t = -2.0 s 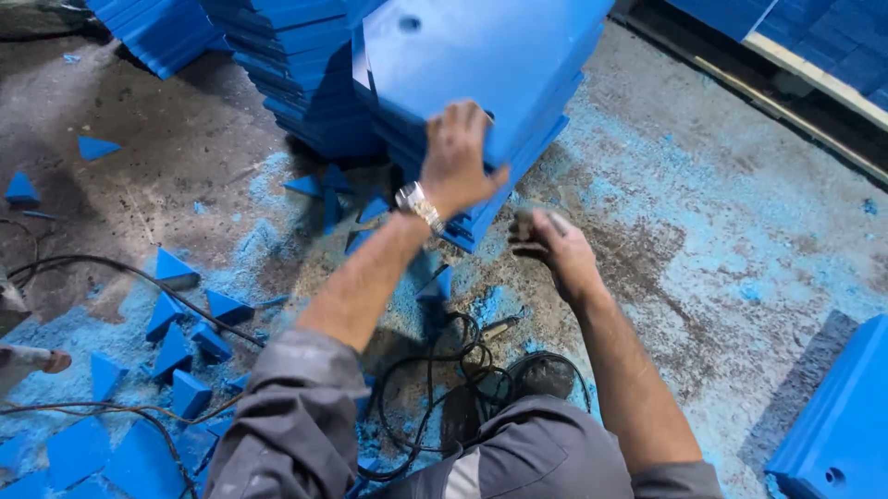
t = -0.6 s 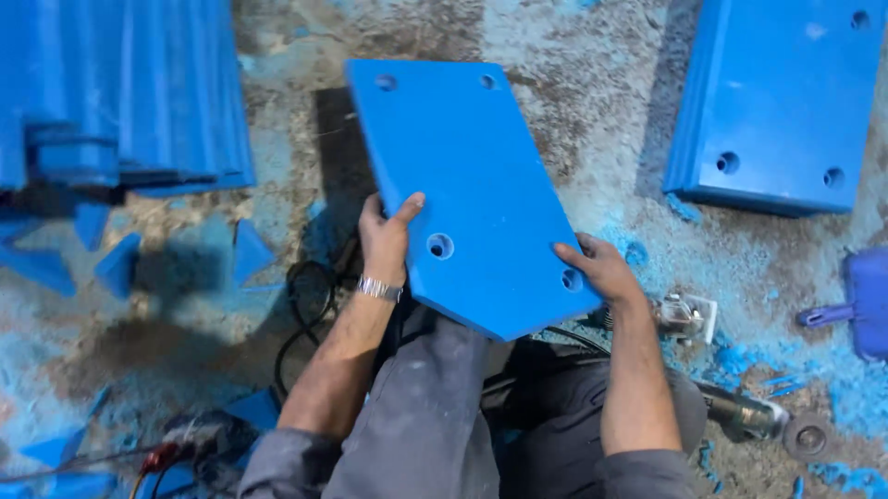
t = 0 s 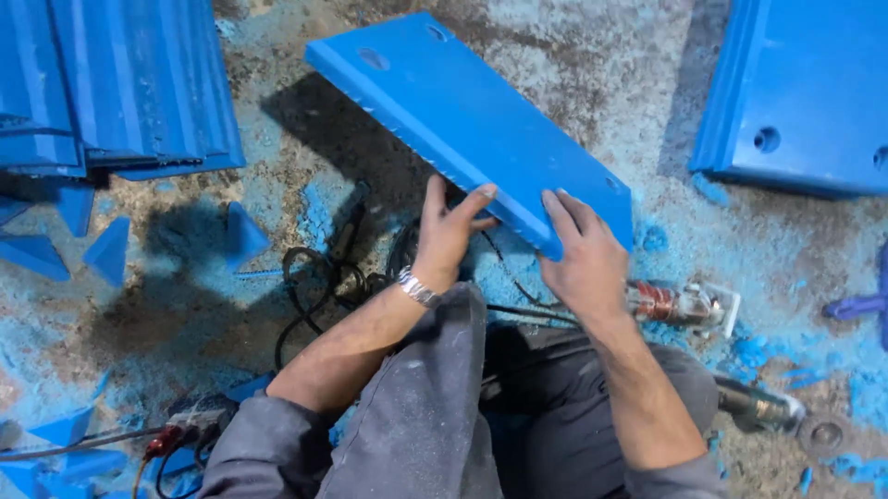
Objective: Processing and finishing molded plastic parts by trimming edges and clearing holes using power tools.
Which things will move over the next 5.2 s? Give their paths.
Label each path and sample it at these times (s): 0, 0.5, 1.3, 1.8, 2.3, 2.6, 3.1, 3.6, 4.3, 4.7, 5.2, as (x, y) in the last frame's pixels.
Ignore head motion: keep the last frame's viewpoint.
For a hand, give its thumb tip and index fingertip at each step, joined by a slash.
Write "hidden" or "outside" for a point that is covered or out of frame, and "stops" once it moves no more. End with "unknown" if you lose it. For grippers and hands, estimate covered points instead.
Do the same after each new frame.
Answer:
blue plastic plate with four holes: (472, 132) (513, 108) (591, 138) (657, 172) (643, 195) (614, 209) (579, 262) (576, 231) (520, 129) (518, 151) (518, 151)
left hand: (479, 187)/(451, 169) (416, 114)/(372, 34) (444, 150)/(402, 110) (544, 174)/(541, 140) (563, 184)/(560, 151) (545, 202)/(551, 162) (482, 319)/(522, 279) (490, 292)/(531, 273) (445, 211)/(458, 193) (458, 254)/(465, 235) (421, 251)/(408, 233)
right hand: (540, 250)/(544, 189) (593, 214)/(612, 163) (647, 165)/(699, 125) (698, 332)/(717, 336) (709, 381)/(701, 379) (709, 360)/(706, 358) (650, 301)/(648, 289) (637, 284)/(639, 266) (569, 213)/(575, 221) (611, 316)/(621, 285) (637, 331)/(651, 290)

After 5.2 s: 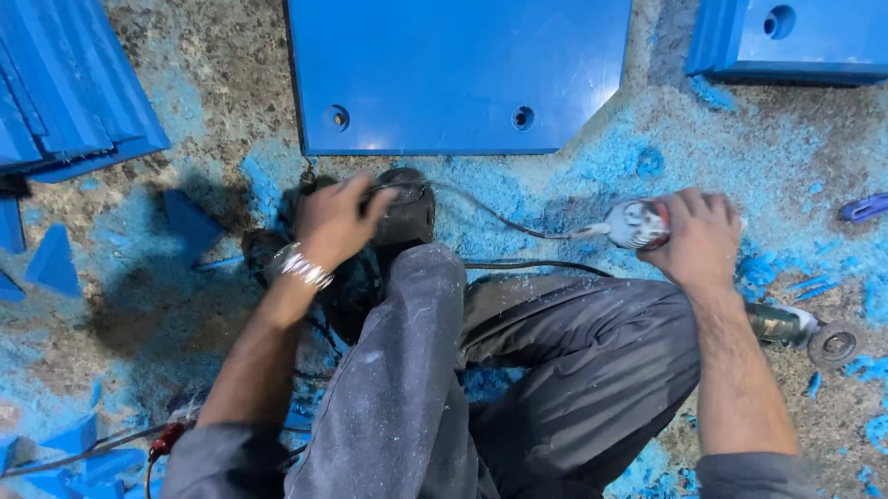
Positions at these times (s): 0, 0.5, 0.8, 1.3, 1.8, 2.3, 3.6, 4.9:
red and silver trim router: (666, 225) (589, 204) (578, 222) (577, 229) (604, 200) (624, 189) (584, 176) (590, 172)
left hand: (389, 203)/(373, 185) (467, 259)/(489, 197) (520, 263)/(582, 221) (535, 273)/(590, 244) (575, 262)/(639, 213) (497, 190)/(536, 139) (501, 197)/(550, 141) (523, 188)/(529, 130)
right hand: (642, 256)/(657, 208) (572, 219)/(587, 170) (557, 237)/(571, 184) (553, 253)/(564, 196) (574, 205)/(606, 177) (571, 192)/(645, 164) (541, 179)/(600, 158) (544, 176)/(610, 147)

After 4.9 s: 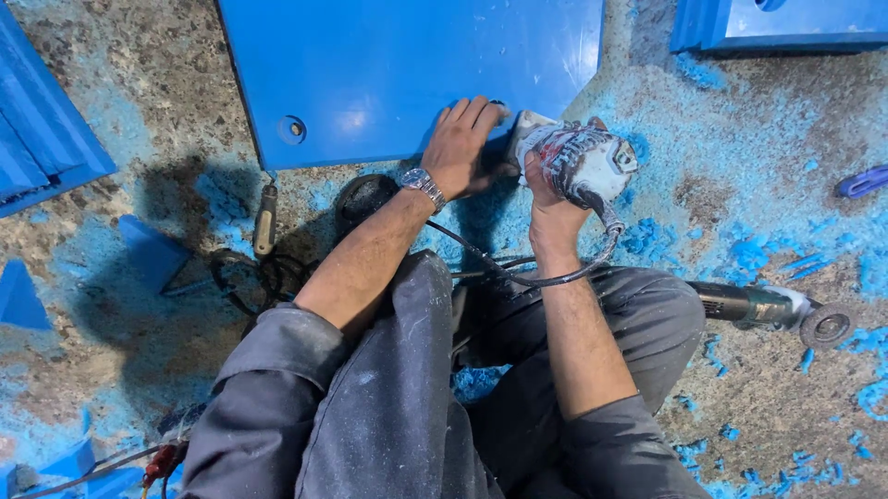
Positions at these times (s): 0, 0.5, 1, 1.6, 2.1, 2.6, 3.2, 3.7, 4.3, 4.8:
red and silver trim router: (573, 159) (575, 159) (577, 158) (582, 151) (586, 145) (593, 139) (602, 131) (610, 122) (621, 113) (628, 103)
left hand: (504, 172)/(507, 111) (510, 175)/(496, 122) (500, 157)/(488, 129) (506, 152)/(487, 126) (517, 152)/(488, 124) (519, 153)/(488, 125) (513, 147)/(488, 124) (511, 152)/(490, 123) stops
right hand: (525, 161)/(593, 126) (527, 161)/(594, 127) (528, 158)/(596, 124) (532, 153)/(599, 120) (538, 146)/(588, 123) (544, 141)/(586, 121) (552, 131)/(600, 110) (560, 122)/(612, 101) (570, 112)/(628, 89) (577, 101)/(632, 82)

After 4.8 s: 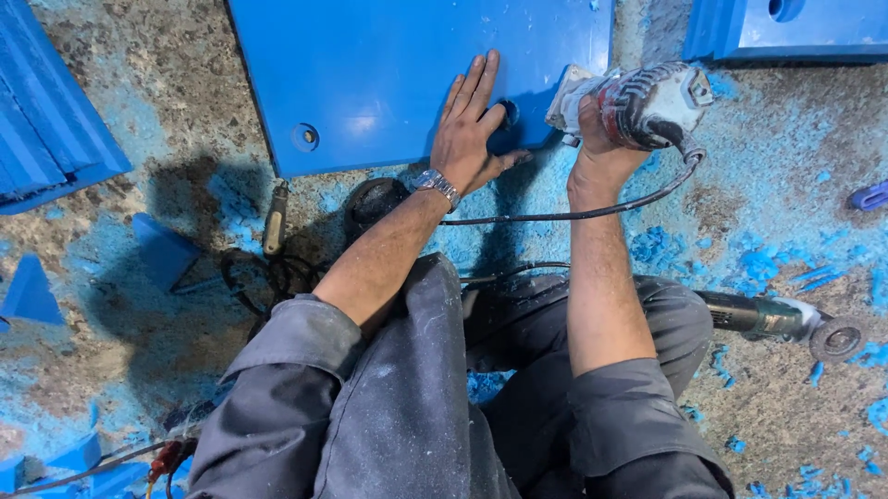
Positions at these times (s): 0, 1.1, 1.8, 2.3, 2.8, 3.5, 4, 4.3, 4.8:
red and silver trim router: (634, 105) (648, 85) (660, 72) (664, 63) (668, 58) (675, 49) (675, 25) (679, 43) (593, 156)
left hand: (521, 155)/(498, 128) (521, 154)/(500, 129) (526, 154)/(500, 130) (529, 155)/(499, 131) (527, 155)/(500, 129) (528, 152)/(500, 130) (522, 155)/(500, 133) (521, 155)/(499, 130) (481, 141)/(498, 124)
right hand: (583, 103)/(637, 84) (596, 85)/(647, 66) (606, 75)/(652, 57) (609, 68)/(655, 50) (613, 66)/(660, 47) (617, 60)/(674, 31) (630, 32)/(676, 1) (625, 54)/(685, 22) (550, 157)/(606, 129)

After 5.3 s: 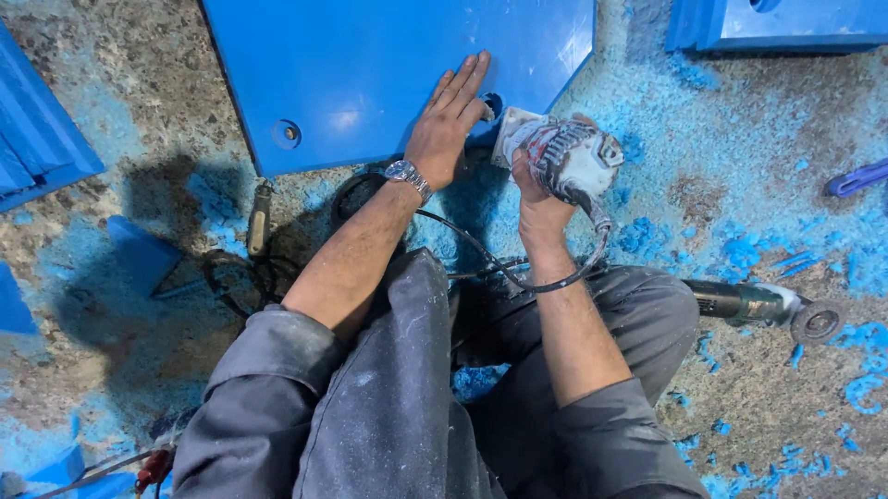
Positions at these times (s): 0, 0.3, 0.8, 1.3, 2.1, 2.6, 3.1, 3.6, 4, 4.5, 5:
red and silver trim router: (561, 155) (562, 154) (568, 151) (607, 109) (643, 118) (578, 215) (654, 194) (643, 204) stops
small wooden-handled scraper knife: (258, 220) (258, 220) (258, 220) (258, 220) (258, 220) (258, 220) (258, 220) (258, 220) (258, 220) (258, 220) (253, 201)
left hand: (451, 126)/(480, 119) (448, 127)/(478, 119) (446, 128)/(477, 120) (466, 134)/(480, 118) (526, 155)/(511, 128) (525, 211)/(506, 203) (465, 172)/(450, 154) (456, 158)/(447, 137) (470, 171)/(466, 153) (344, 172)/(330, 162) (282, 206)/(254, 193)
right hand: (512, 157)/(576, 125) (517, 159)/(569, 129) (521, 155)/(584, 119) (557, 112)/(614, 85) (586, 130)/(645, 82) (554, 231)/(566, 186) (626, 218)/(629, 176) (728, 217)/(740, 208) (763, 258)/(766, 256) (471, 284)/(457, 252) (455, 256)/(454, 230)

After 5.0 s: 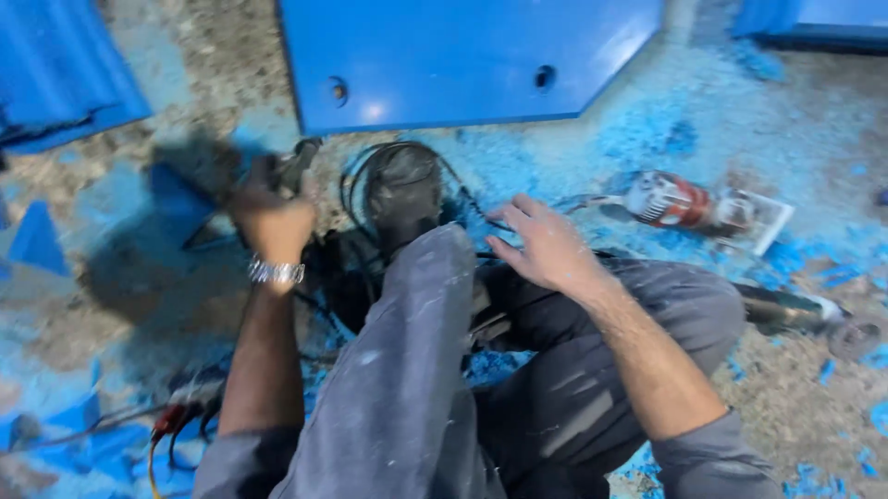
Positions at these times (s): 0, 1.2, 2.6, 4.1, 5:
small wooden-handled scraper knife: (291, 169) (672, 50) (667, 55) (655, 73) (652, 72)
left hand: (318, 177)/(292, 161) (503, 163)/(524, 88) stops
right hand: (491, 241)/(492, 214) (664, 65)/(674, 37) (656, 75)/(669, 44) (639, 76)/(654, 64) (633, 76)/(647, 64)

